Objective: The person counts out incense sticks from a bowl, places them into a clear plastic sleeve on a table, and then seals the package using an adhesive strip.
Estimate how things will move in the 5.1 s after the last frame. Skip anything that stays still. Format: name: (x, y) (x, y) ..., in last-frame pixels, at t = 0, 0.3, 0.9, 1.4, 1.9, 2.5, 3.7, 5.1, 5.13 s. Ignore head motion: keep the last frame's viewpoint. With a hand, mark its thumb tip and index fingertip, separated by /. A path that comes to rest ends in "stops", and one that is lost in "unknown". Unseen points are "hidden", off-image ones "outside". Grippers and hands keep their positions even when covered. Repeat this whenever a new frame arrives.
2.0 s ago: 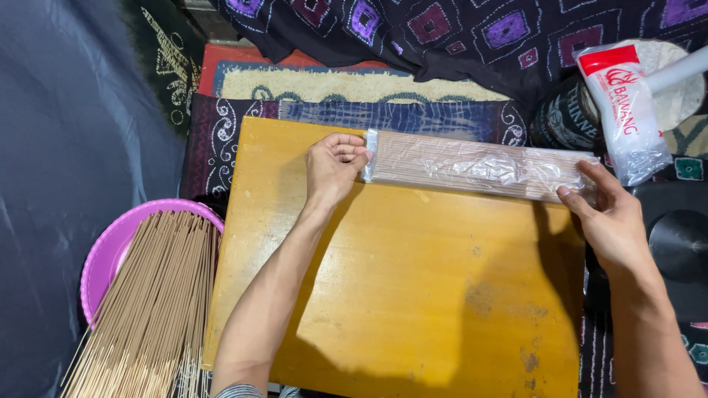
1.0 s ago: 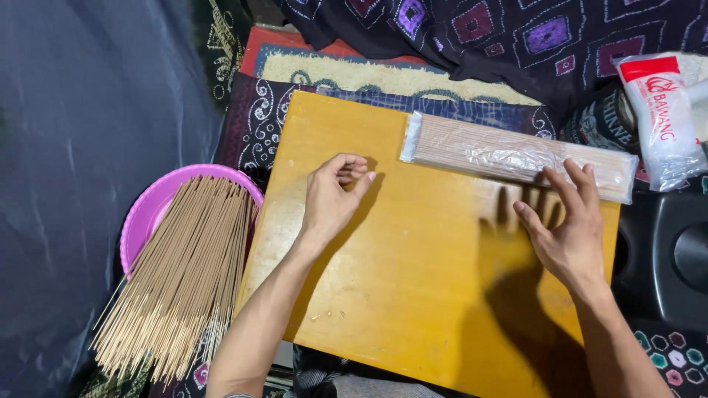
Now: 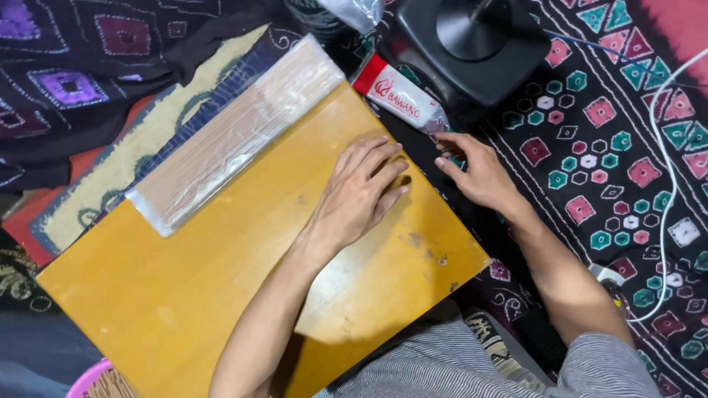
red and white BAWANG plastic bag pack: (399, 97) (399, 97) (401, 84) (391, 100) (387, 108) (389, 100) (385, 93) (403, 79) (404, 79)
left hand: (406, 189)/(405, 166) (418, 173)/(417, 152) (416, 140)/(412, 131) (415, 149)/(410, 141) (414, 151)/(408, 145) (417, 141)/(410, 135) (389, 113)/(383, 87) (387, 101)/(388, 93) (388, 101)/(389, 93)
right hand: (440, 163)/(438, 137) (436, 161)/(438, 142) (427, 137)/(431, 126) (413, 136)/(413, 123) (412, 148)/(410, 139) (415, 139)/(414, 129) (407, 132)/(407, 131) (421, 122)/(424, 119) (424, 121)/(426, 119)

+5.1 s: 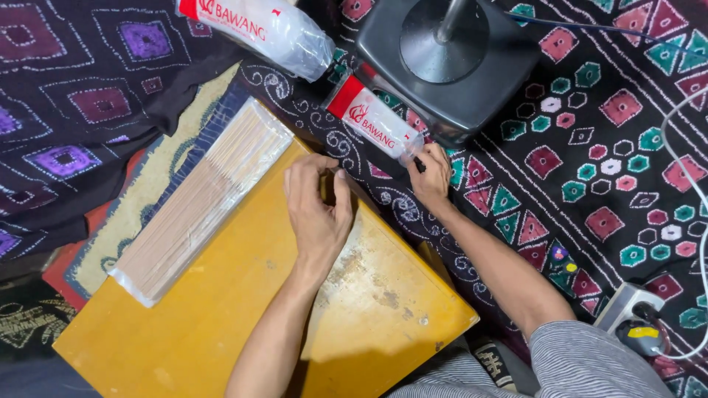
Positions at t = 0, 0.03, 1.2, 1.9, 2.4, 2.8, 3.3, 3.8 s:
red and white BAWANG plastic bag pack: (254, 29) (254, 29) (304, 69) (287, 66) (278, 62) (288, 67) (279, 70) (275, 72)
red and white BAWANG plastic bag pack: (374, 122) (373, 123) (307, 158) stops
left hand: (339, 172)/(338, 166) (340, 172)/(338, 165) (281, 145)/(240, 99) (288, 133)/(260, 83) (280, 136)/(259, 88) (256, 85)/(231, 41) (247, 91)/(225, 49) (245, 90)/(225, 52)
right hand: (408, 153)/(411, 151) (410, 153)/(412, 151) (339, 111)/(325, 80) (298, 93)/(285, 55) (284, 84)/(258, 48) (273, 82)/(258, 55) (265, 82)/(244, 43) (266, 67)/(268, 65)

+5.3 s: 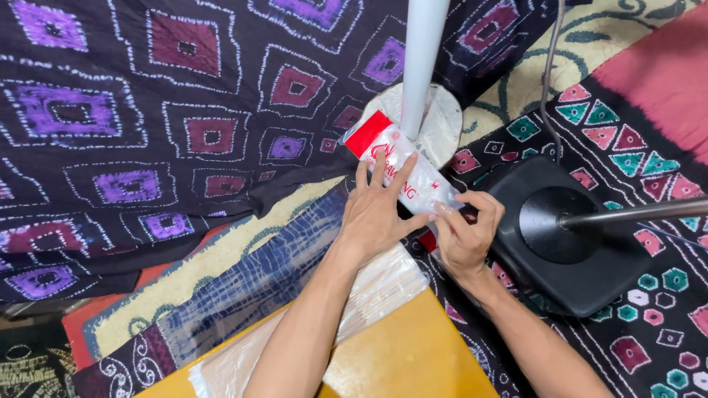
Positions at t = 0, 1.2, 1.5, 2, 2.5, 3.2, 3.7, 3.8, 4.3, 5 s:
red and white BAWANG plastic bag pack: (400, 168) (388, 161) (388, 160) (396, 153) (397, 153) (388, 155) stops
empty clear plastic sleeve: hidden (447, 217) (447, 219) (452, 215) (462, 224) (478, 222) (429, 240) (430, 241) (471, 254) hidden
left hand: (435, 221)/(412, 156) (421, 203)/(431, 197) (423, 207)/(437, 195) (426, 198)/(436, 195) (425, 199)/(438, 195) (411, 205)/(416, 166) (388, 202)/(396, 175) (387, 198)/(394, 176) (395, 204)/(394, 179) (389, 200)/(391, 176)
right hand: (431, 208)/(437, 211) (474, 229)/(470, 229) (447, 223)/(452, 215) (476, 215)/(459, 232) (481, 232)/(472, 233) (502, 224)/(510, 221) (434, 244)/(443, 230) (434, 247)/(439, 237) (474, 247)/(476, 250) (412, 261)/(404, 244)

